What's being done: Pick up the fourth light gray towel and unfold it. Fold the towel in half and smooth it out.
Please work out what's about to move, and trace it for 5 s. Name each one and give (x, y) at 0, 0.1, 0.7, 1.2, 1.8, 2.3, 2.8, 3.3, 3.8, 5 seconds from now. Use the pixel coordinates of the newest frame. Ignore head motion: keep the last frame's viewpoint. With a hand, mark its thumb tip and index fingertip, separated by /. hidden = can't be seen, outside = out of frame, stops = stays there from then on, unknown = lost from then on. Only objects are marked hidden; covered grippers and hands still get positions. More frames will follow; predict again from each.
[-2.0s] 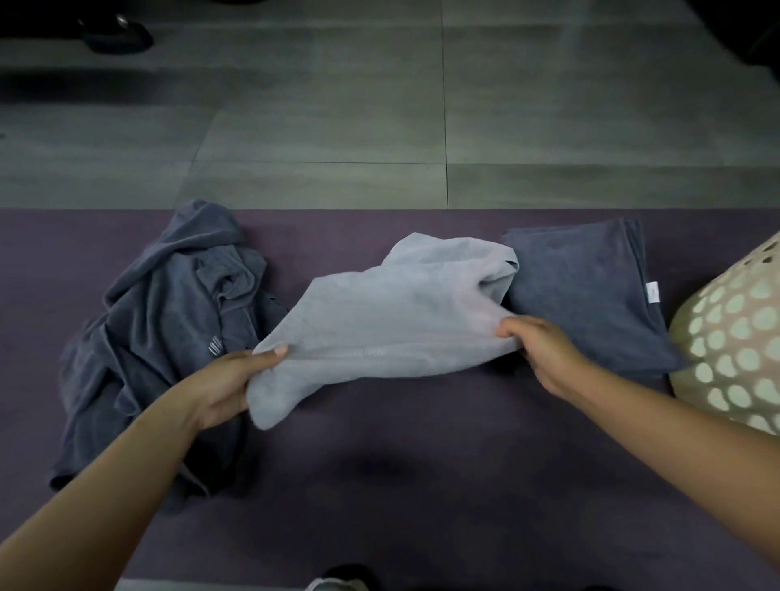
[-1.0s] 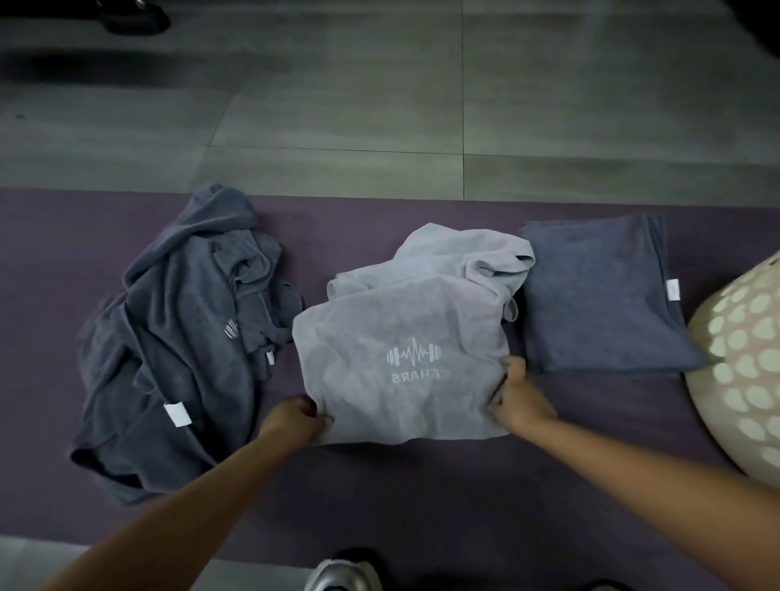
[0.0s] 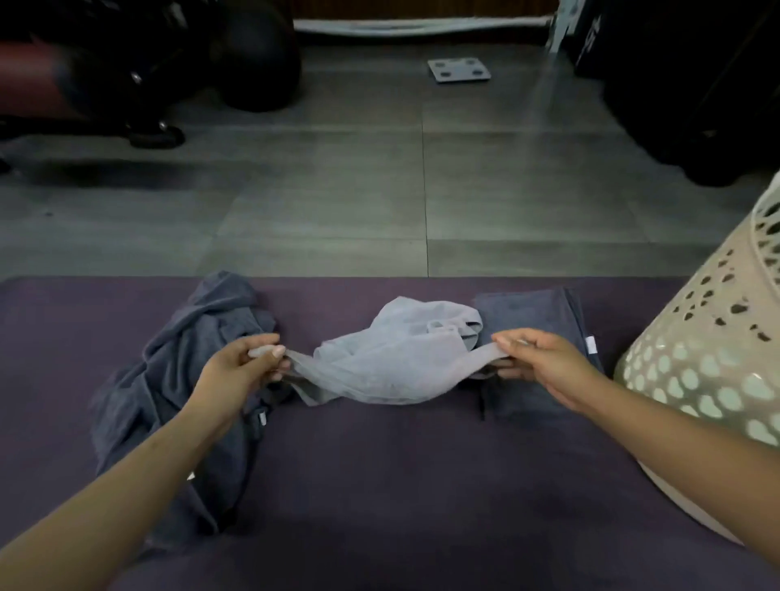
light gray towel: (396, 356) (386, 349) (402, 333) (406, 423) (408, 401) (417, 399) (411, 409) (402, 425) (391, 424) (385, 422)
left hand: (279, 348)/(282, 340) (273, 323)/(270, 303) (110, 120)/(135, 199) (265, 327)/(256, 339) (357, 349)/(345, 361) (395, 311)/(393, 320) (380, 444)/(373, 443) (387, 371)/(376, 379) (373, 355)/(379, 364) (292, 373)/(298, 392)
right hand: (497, 345)/(489, 342) (497, 314)/(497, 306) (666, 171)/(653, 212) (511, 352)/(549, 369) (462, 346)/(471, 351) (467, 313)/(469, 307) (471, 406)/(457, 384) (440, 384)/(451, 365) (414, 373)/(418, 380) (455, 369)/(456, 366)

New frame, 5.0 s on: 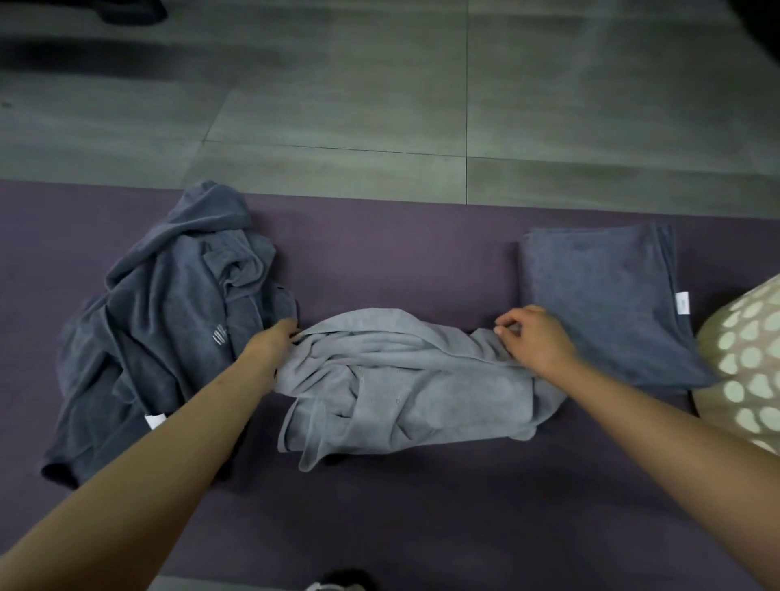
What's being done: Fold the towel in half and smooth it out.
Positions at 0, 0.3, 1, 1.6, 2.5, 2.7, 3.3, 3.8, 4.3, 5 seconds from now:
light gray towel: (408, 384) (405, 384) (388, 353) (404, 340) (400, 341) (400, 342) (398, 346) (399, 345) (398, 351) (398, 338)
left hand: (297, 320)/(305, 341) (312, 327)/(309, 323) (222, 274)/(225, 254) (305, 254)/(302, 232) (330, 449)/(314, 445) (322, 440)/(312, 441) (309, 404)/(305, 412) (299, 394)/(305, 401) (292, 328)/(299, 340) (302, 224)/(295, 230)
right hand: (499, 327)/(498, 322) (476, 331)/(478, 325) (492, 298)/(508, 291) (484, 268)/(476, 253) (492, 417)/(507, 427) (497, 403)/(504, 407) (490, 317)/(491, 308) (468, 369)/(468, 350) (480, 332)/(483, 340) (479, 248)/(488, 251)

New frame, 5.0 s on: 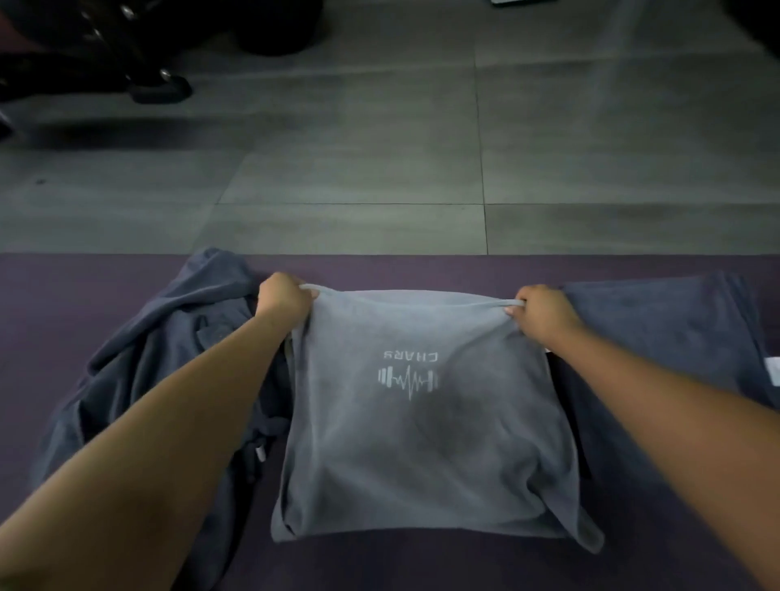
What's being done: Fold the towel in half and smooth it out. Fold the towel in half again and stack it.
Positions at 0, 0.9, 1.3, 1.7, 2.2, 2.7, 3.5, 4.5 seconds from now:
light gray towel: (420, 414) (424, 411) (425, 415) (426, 416) (432, 385) hidden (526, 385) (444, 498)
left hand: (310, 288)/(303, 294) (319, 286)/(309, 290) (314, 300)/(309, 311) (320, 290)/(317, 302) (243, 191)/(240, 226) unknown
right hand: (508, 306)/(519, 309) (499, 315)/(511, 310) (508, 312)/(515, 313) (506, 308)/(514, 316) (637, 266)/(651, 283) unknown

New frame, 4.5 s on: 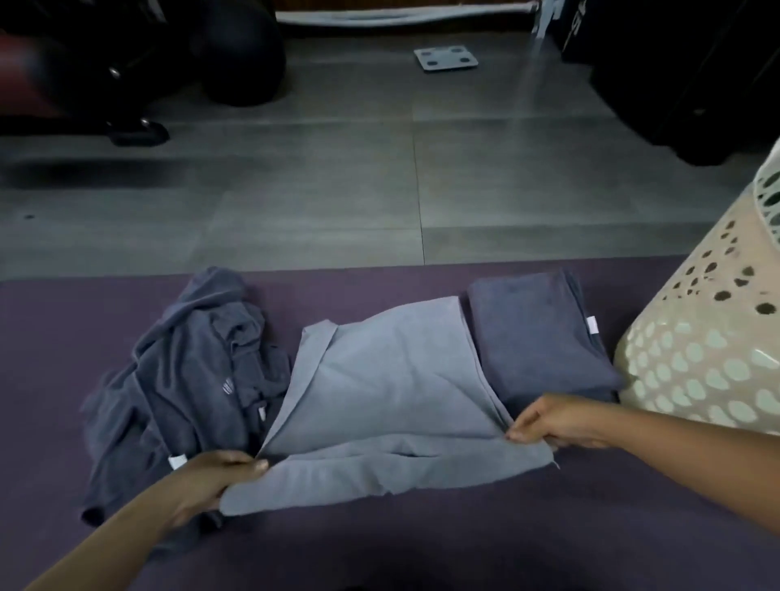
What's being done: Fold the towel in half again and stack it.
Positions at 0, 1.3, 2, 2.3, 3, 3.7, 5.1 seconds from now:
light gray towel: (390, 408) (392, 415) (389, 415) (390, 408) (383, 391) (385, 398) (378, 435)
left hand: (268, 467)/(264, 481) (336, 340)/(327, 332) (312, 322)/(315, 331) (296, 312)/(299, 327) (270, 294)/(282, 302) (374, 374)/(365, 346) (295, 513)/(273, 504)
right hand: (511, 443)/(507, 445) (426, 330)/(432, 309) (436, 308)/(450, 306) (432, 305)/(445, 315) (471, 283)/(477, 288) (399, 373)/(399, 351) (424, 504)/(436, 507)

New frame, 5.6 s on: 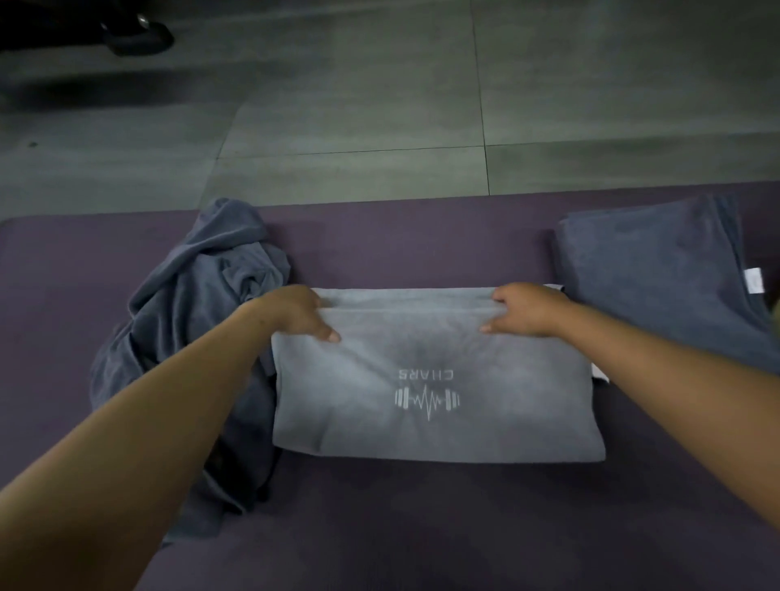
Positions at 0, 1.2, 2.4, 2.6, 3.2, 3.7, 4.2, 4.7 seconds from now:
light gray towel: (433, 378) (443, 363) (496, 361) (494, 363) (444, 380) (440, 380) (438, 381) (481, 319)
left hand: (343, 335)/(327, 313) (350, 344)/(338, 330) (476, 364)/(465, 329) (467, 355)/(446, 319) (416, 381)/(399, 348) (412, 376)/(397, 342) (406, 370)/(393, 366) (438, 294)/(428, 283)
right hand: (474, 327)/(492, 316) (393, 367)/(407, 321) (550, 361)/(561, 338) (547, 369)/(558, 353) (480, 375)/(486, 342) (482, 352)/(511, 324) (479, 371)/(521, 368) (533, 303)/(543, 300)

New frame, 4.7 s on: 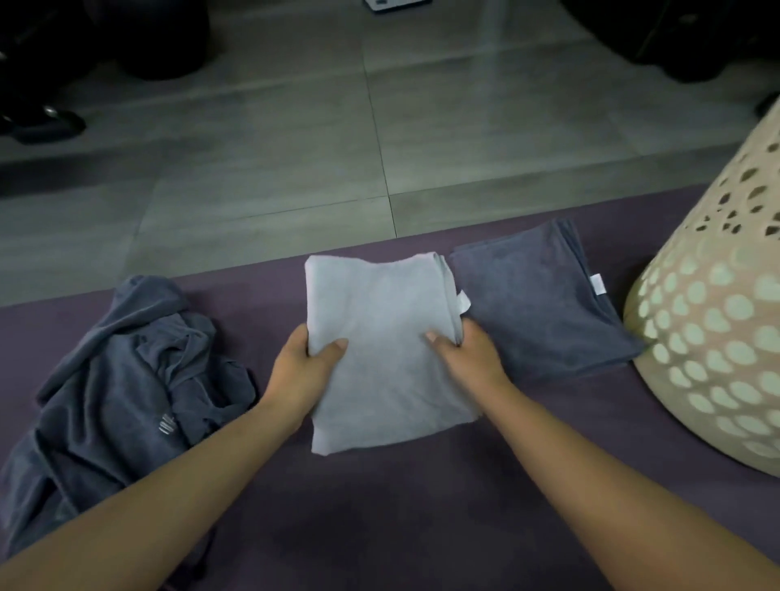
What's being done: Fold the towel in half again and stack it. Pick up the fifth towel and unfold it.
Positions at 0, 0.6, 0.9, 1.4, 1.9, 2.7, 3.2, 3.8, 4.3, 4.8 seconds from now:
light gray towel: (385, 351) (541, 300) stops
dark blue-gray towel with logo: (136, 408) (136, 408) (136, 408) (136, 408) (136, 408) (106, 428) (106, 400) (300, 413) (335, 426) (348, 440)
left hand: (341, 335)/(335, 326) (498, 294)/(479, 295) (493, 294)/(467, 256) (541, 321)/(519, 278) (428, 345)/(420, 321) (101, 448)/(30, 453) (234, 388)/(206, 429) (376, 367)/(384, 403) (354, 355)/(341, 385) (388, 372)/(396, 395)
right hand: (427, 330)/(439, 325) (582, 272)/(604, 271) (589, 285)/(608, 236) (536, 274)/(552, 239) (444, 335)/(437, 320) (256, 444)/(258, 420) (256, 365)/(242, 372) (446, 401)/(446, 416) (456, 389)/(454, 394) (429, 355)/(434, 375)

